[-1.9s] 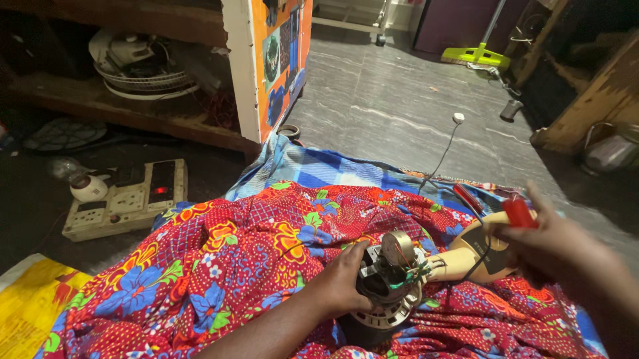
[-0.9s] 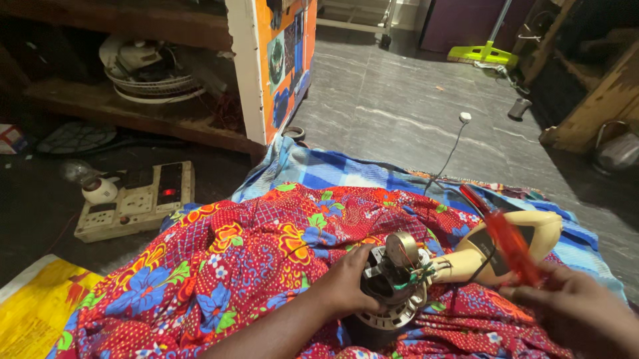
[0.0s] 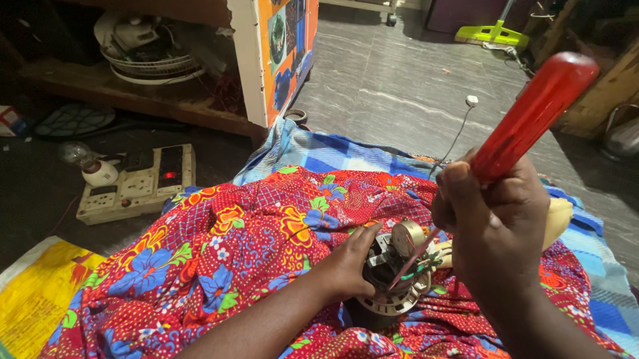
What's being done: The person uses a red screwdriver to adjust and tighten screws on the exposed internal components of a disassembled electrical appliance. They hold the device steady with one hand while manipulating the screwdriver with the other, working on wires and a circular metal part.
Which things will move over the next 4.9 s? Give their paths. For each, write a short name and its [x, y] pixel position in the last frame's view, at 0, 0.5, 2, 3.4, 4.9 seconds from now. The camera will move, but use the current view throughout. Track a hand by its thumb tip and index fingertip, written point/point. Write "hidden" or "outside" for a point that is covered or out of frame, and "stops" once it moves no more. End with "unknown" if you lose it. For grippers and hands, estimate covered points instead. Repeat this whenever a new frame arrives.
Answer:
disassembled fan motor with cream base: [401, 263] [403, 265] [403, 267] [389, 279] [398, 274]
long bright red screwdriver: [491, 165] [503, 160] [502, 163] [563, 213] [548, 134]
left hand: [379, 297]/[379, 220] [379, 297]/[377, 223] [381, 299]/[380, 229] [344, 306]/[350, 249] [358, 303]/[366, 244]
right hand: [454, 169]/[465, 175] [466, 160]/[474, 165] [468, 176]/[464, 182] [572, 200]/[560, 202] [537, 134]/[532, 133]

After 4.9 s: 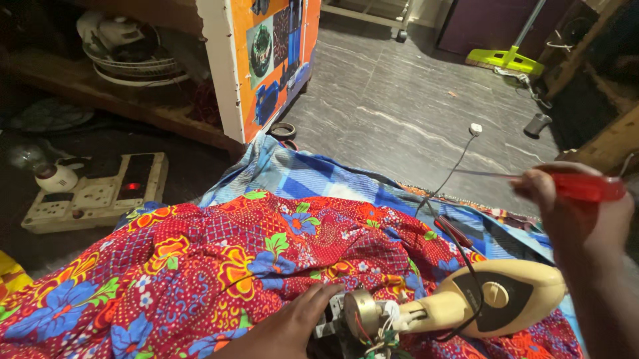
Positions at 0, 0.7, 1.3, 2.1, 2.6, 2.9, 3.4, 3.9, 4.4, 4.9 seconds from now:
disassembled fan motor with cream base: [367, 321] [367, 323] [372, 317] [360, 327] [350, 329] [373, 316] [352, 326] [321, 316] [345, 323] [356, 351]
long bright red screwdriver: [549, 182] [580, 240] [469, 244] [600, 198] [375, 316] [467, 218] [356, 250] stops
dark red screwdriver: [454, 233] [454, 233] [454, 233] [454, 233] [454, 233] [454, 233] [454, 233] [452, 245] [638, 180] [416, 237]
left hand: [319, 350]/[336, 282] outside/[333, 286] outside/[342, 279] outside/[332, 291] outside/[349, 277] outside/[341, 279] [317, 341]/[329, 298] [296, 326]/[308, 307] [295, 358]/[326, 286] outside/[253, 190]
right hand: [536, 182]/[531, 179] [530, 239]/[526, 221] [429, 227]/[428, 217] [593, 215]/[588, 207] [375, 325]/[369, 293] [440, 220]/[440, 201] [521, 197]/[510, 185] [426, 258]/[432, 241] [533, 202]/[531, 191] [382, 213]/[400, 216]

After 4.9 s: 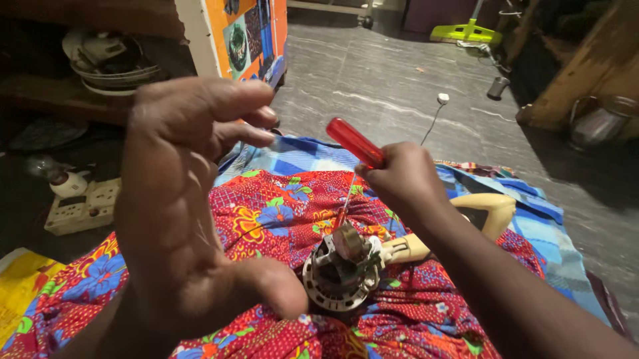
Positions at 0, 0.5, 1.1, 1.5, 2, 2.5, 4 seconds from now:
dark red screwdriver: [369, 154] [358, 193] [407, 168] [411, 171] [403, 197] [373, 187] [318, 180]
right hand: [359, 169]/[375, 171] [350, 203]/[365, 207] [391, 172]/[398, 178] [391, 182]/[401, 194] [379, 199]/[381, 208] [362, 202]/[371, 165] [327, 174]/[336, 156]

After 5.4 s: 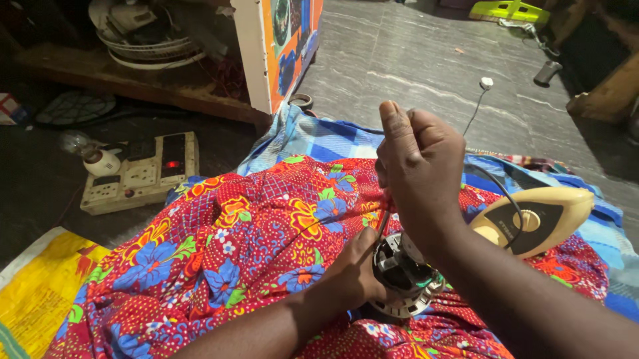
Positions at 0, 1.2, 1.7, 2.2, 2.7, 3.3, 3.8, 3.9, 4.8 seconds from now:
disassembled fan motor with cream base: [403, 271] [403, 278] [399, 283] [399, 279] [400, 281] [395, 279] [396, 276] [394, 275] [416, 267]
dark red screwdriver: [387, 209] [375, 224] [380, 250] [384, 246] [388, 241] hidden hidden hidden [505, 174]
left hand: [400, 300]/[388, 249] [410, 307]/[411, 277] [408, 314]/[404, 266] [402, 314]/[403, 262] [403, 320]/[392, 270] [403, 312]/[399, 253] [409, 311]/[408, 273] [409, 311]/[410, 266] [400, 301]/[390, 257]
right hand: [383, 111]/[387, 152] [355, 142]/[362, 170] [355, 186]/[369, 212] [421, 159]/[408, 192] [415, 165]/[408, 203] [418, 175]/[413, 201] [424, 176]/[419, 209] [426, 173]/[421, 204] [541, 127]/[559, 136]

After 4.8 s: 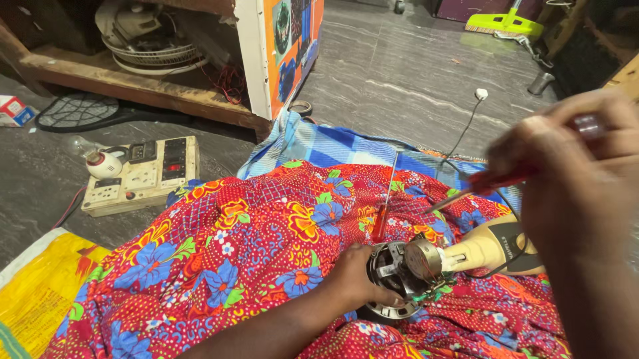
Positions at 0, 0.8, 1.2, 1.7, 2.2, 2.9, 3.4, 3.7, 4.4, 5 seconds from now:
disassembled fan motor with cream base: [411, 271] [400, 275] [393, 275] [395, 277] [392, 279] [397, 261] [397, 268] [400, 271] [406, 266] [411, 258]
dark red screwdriver: [494, 179] [439, 243] [425, 259] [427, 263] [413, 280] [403, 228] [396, 224] [403, 233] [417, 234] [467, 213]
left hand: [396, 305]/[386, 261] [391, 307]/[382, 249] [389, 304]/[385, 242] [393, 303]/[390, 246] [393, 306]/[387, 245] [389, 281]/[389, 238] [389, 289]/[393, 241] [388, 295]/[389, 251] [389, 292]/[389, 247] [388, 289]/[390, 239]
right hand: [528, 135]/[545, 144] [445, 223]/[460, 209] [422, 244]/[436, 230] [426, 251]/[437, 235] [430, 259]/[411, 265] [424, 163]/[421, 203] [409, 147]/[404, 183] [416, 163]/[423, 202] [449, 167]/[448, 203] [524, 162]/[513, 191]

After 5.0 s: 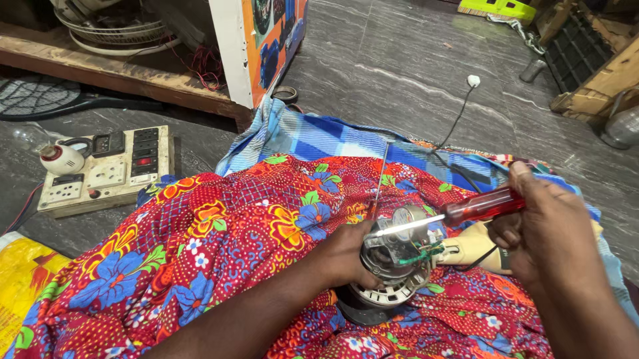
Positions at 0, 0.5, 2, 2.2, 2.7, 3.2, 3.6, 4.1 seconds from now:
disassembled fan motor with cream base: [401, 255] [401, 252] [403, 251] [401, 249] [402, 250] [400, 250] [393, 262] [384, 271]
dark red screwdriver: [461, 211] [477, 212] [437, 232] [438, 233] [439, 236] [432, 236] [402, 232] [394, 247]
right hand: [523, 158]/[510, 189] [523, 180]/[500, 202] [466, 188]/[478, 201] [464, 188]/[478, 204] [460, 190]/[479, 210] [452, 186]/[474, 208] [388, 200]/[409, 161] [445, 175]/[403, 212]

